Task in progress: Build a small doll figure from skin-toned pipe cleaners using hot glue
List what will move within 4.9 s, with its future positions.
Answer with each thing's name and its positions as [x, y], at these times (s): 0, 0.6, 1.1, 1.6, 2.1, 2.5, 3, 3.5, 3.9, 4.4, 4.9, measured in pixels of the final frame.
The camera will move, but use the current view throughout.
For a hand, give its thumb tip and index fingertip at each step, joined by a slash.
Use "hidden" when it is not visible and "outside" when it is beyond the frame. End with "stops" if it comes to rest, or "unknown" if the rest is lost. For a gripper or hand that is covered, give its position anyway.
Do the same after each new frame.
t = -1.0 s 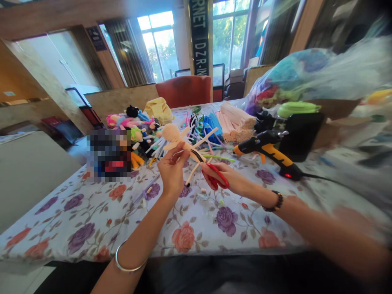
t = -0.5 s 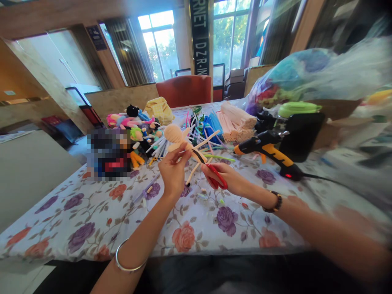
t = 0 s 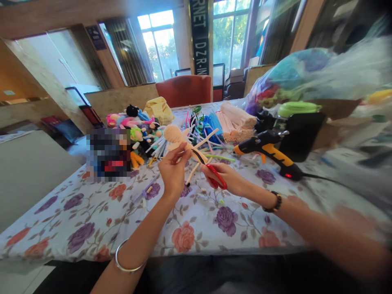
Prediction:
skin-toned pipe cleaner doll: [179, 144] [179, 142] [179, 141] [178, 143] [180, 143] [179, 143] [179, 143] [179, 143] [181, 147] [186, 146] [172, 146]
red-handled scissors: [209, 171] [210, 171] [209, 171] [210, 171] [209, 172] [209, 172] [208, 171] [208, 172] [207, 174] [203, 179] [190, 170]
left hand: [192, 152]/[185, 144] [188, 149]/[184, 147] [187, 147]/[177, 143] [187, 149]/[175, 148] [188, 150]/[176, 147] [190, 149]/[176, 146] [192, 150]/[175, 143] [192, 151]/[175, 143] [191, 153]/[176, 147] [193, 154]/[179, 148] [179, 151]/[166, 148]
right hand: [198, 167]/[212, 181] [201, 163]/[213, 184] [202, 161]/[213, 186] [203, 162]/[212, 186] [198, 168]/[212, 183] [197, 170]/[210, 183] [198, 171]/[209, 182] [198, 169]/[210, 184] [201, 168]/[199, 185] [199, 185]/[196, 190] [185, 171]/[189, 175]

